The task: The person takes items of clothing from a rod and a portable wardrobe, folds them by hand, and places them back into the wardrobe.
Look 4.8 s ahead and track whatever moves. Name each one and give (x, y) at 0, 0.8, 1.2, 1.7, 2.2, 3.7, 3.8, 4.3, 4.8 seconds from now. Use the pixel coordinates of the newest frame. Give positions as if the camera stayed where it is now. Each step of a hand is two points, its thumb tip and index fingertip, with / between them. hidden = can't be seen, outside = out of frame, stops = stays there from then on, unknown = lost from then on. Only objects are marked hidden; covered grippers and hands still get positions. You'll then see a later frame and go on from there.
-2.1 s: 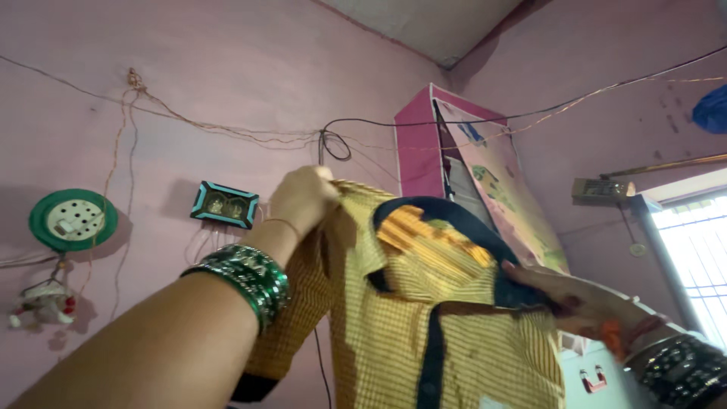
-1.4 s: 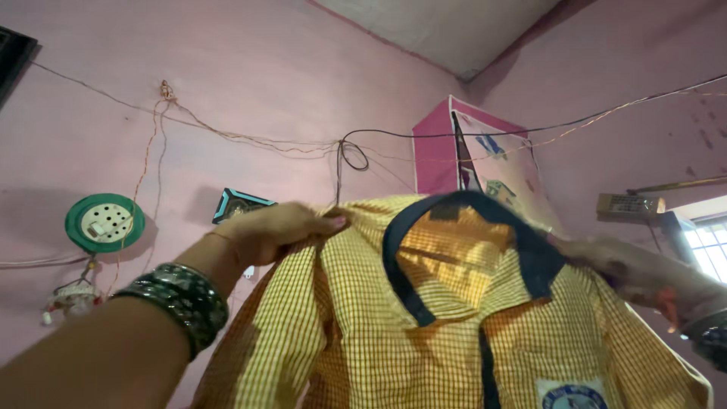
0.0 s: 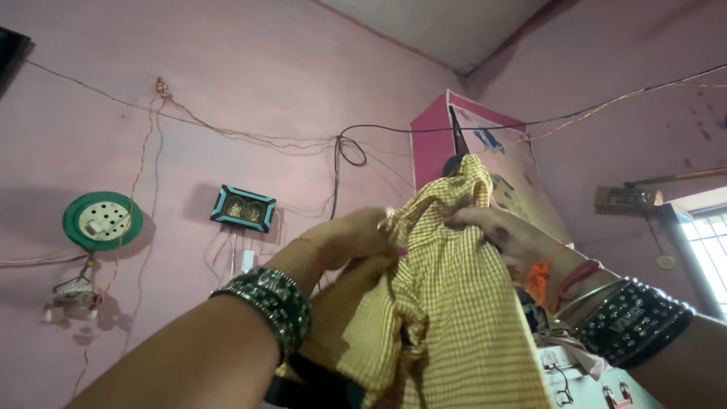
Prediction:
yellow checked shirt: (443, 307) (466, 296) (466, 295) (425, 306) (406, 324) outside outside outside outside
left hand: (400, 252)/(398, 245) (387, 277)/(396, 270) (435, 237)/(437, 222) (376, 197)/(329, 186) (400, 184)/(392, 199) (206, 360)/(194, 357) outside outside outside
right hand: (462, 264)/(444, 227) (470, 234)/(456, 194) (450, 237)/(439, 216) (430, 266)/(419, 257) (440, 252)/(420, 261) (256, 404)/(266, 345) outside outside outside

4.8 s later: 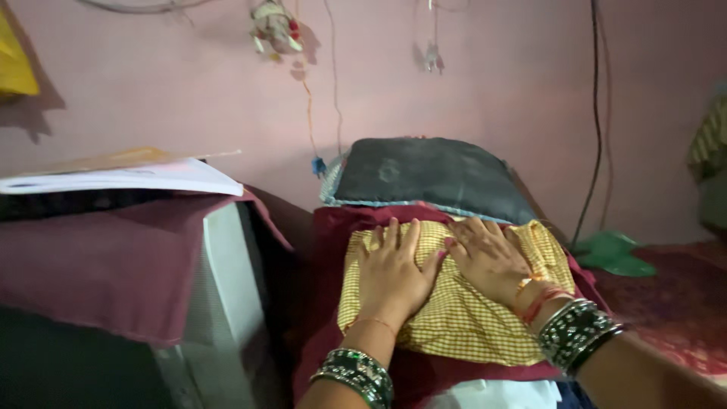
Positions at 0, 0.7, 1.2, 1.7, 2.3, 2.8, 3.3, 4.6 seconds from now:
left hand: (439, 253)/(415, 221) (435, 249)/(405, 220) (421, 262)/(400, 224) (431, 252)/(403, 222) (421, 238)/(400, 218) (406, 239)/(382, 220) (400, 245)/(380, 222) (399, 244)/(379, 225)
right hand: (451, 249)/(450, 225) (460, 229)/(470, 214) (408, 243)/(416, 217) (465, 239)/(472, 229) (468, 242)/(469, 228) (443, 228)/(454, 204) (412, 242)/(423, 217) (451, 244)/(466, 221)

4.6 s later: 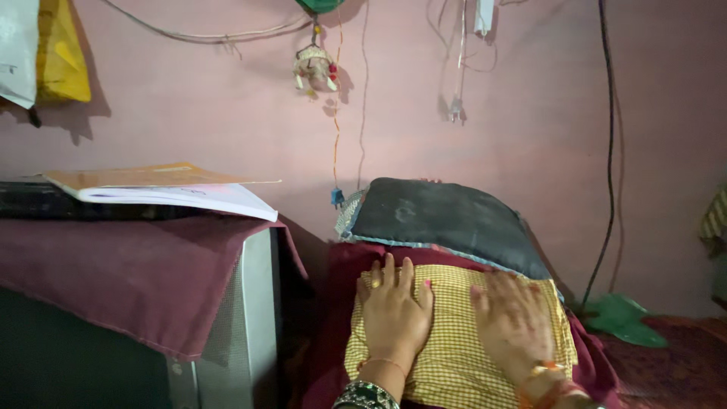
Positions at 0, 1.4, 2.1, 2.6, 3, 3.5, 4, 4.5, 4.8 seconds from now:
left hand: (425, 282)/(405, 259) (498, 293)/(482, 273) (373, 278)/(368, 282) (477, 281)/(459, 270) (447, 284)/(420, 263) (445, 297)/(426, 264) (450, 287)/(427, 264) (440, 294)/(423, 260) (444, 287)/(423, 263)
right hand: (476, 289)/(491, 269) (471, 314)/(480, 273) (474, 299)/(484, 277) (475, 308)/(482, 272) (473, 293)/(481, 275) (433, 286)/(434, 267) (524, 300)/(524, 294) (428, 289)/(435, 269) (450, 294)/(455, 276)

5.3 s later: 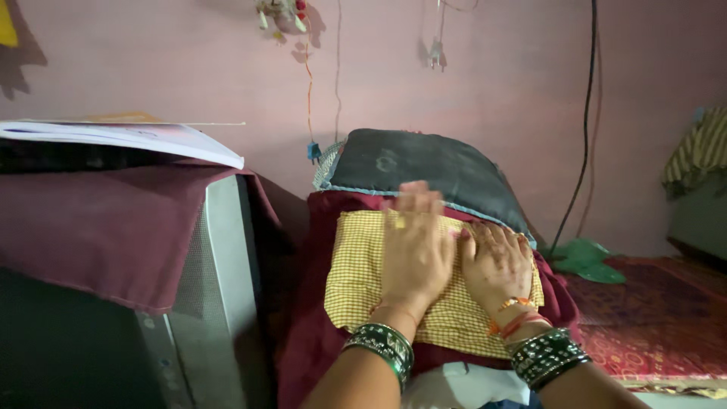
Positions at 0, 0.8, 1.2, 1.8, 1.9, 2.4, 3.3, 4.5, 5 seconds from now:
left hand: (450, 231)/(434, 194) (420, 235)/(387, 217) (415, 244)/(390, 214) (419, 236)/(390, 217) (427, 230)/(401, 201) (475, 250)/(458, 224) (433, 240)/(395, 220) (451, 238)/(429, 214) (464, 235)/(438, 208)
right hand: (468, 239)/(476, 228) (468, 246)/(478, 231) (395, 237)/(400, 220) (462, 242)/(476, 232) (464, 244)/(477, 233) (469, 254)/(481, 230) (511, 242)/(524, 229) (499, 251)/(503, 238) (520, 270)/(523, 247)

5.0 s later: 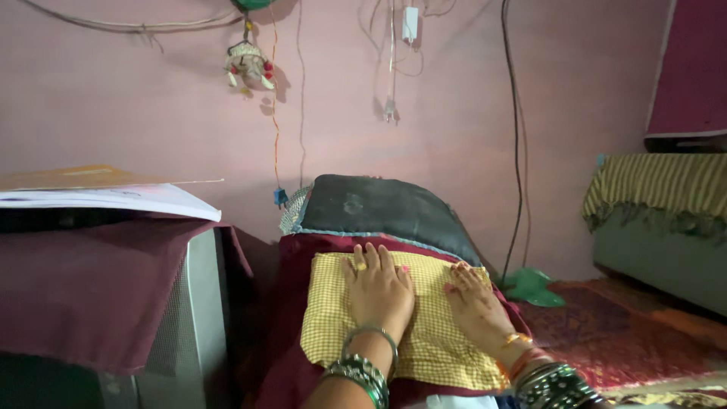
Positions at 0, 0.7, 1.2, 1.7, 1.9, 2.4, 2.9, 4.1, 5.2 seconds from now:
left hand: (403, 268)/(379, 246) outside/(672, 41) outside outside outside outside outside outside outside
right hand: (454, 295)/(455, 275) outside outside outside outside outside outside outside outside

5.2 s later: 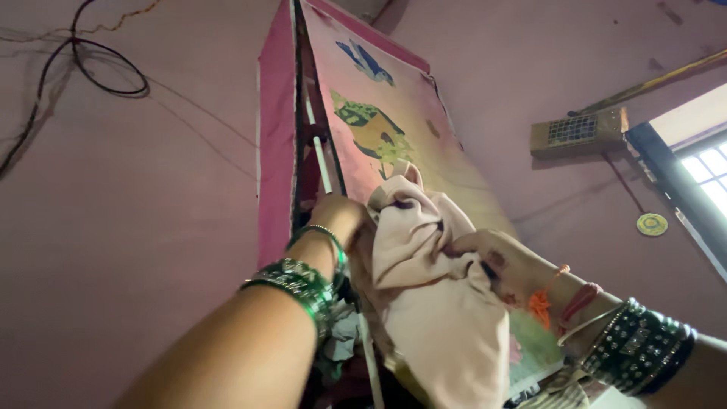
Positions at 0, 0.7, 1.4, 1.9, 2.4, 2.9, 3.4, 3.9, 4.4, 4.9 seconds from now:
pale pink garment: (432, 290) (448, 312) (383, 316) (402, 391) (460, 389) (476, 401) stops
cream printed cloth: hidden hidden (528, 381) (511, 402) (484, 315) (444, 306) (446, 301) (395, 287) (357, 289) (363, 272)
wardrobe door flap with bird print: (426, 176) (426, 176) (426, 176) (426, 176) (426, 176) (426, 176) (426, 176) (426, 176) (426, 176) (447, 224)
left hand: (363, 211)/(351, 213) (350, 207)/(352, 192) (305, 170)/(299, 160) (423, 379)/(409, 357) (438, 354)/(414, 351) (438, 263)/(421, 243) (415, 278)/(395, 267) (393, 213)/(384, 220) (364, 233)/(354, 227) (373, 198)/(361, 190)
right hand: (465, 269)/(448, 256) (469, 247)/(457, 248) (473, 353)/(447, 349) outside/(464, 403) (479, 254)/(481, 231) (444, 248)/(454, 238) (463, 246)/(461, 241) (404, 275)/(404, 251) (405, 368)/(389, 327) (372, 367)/(375, 319)

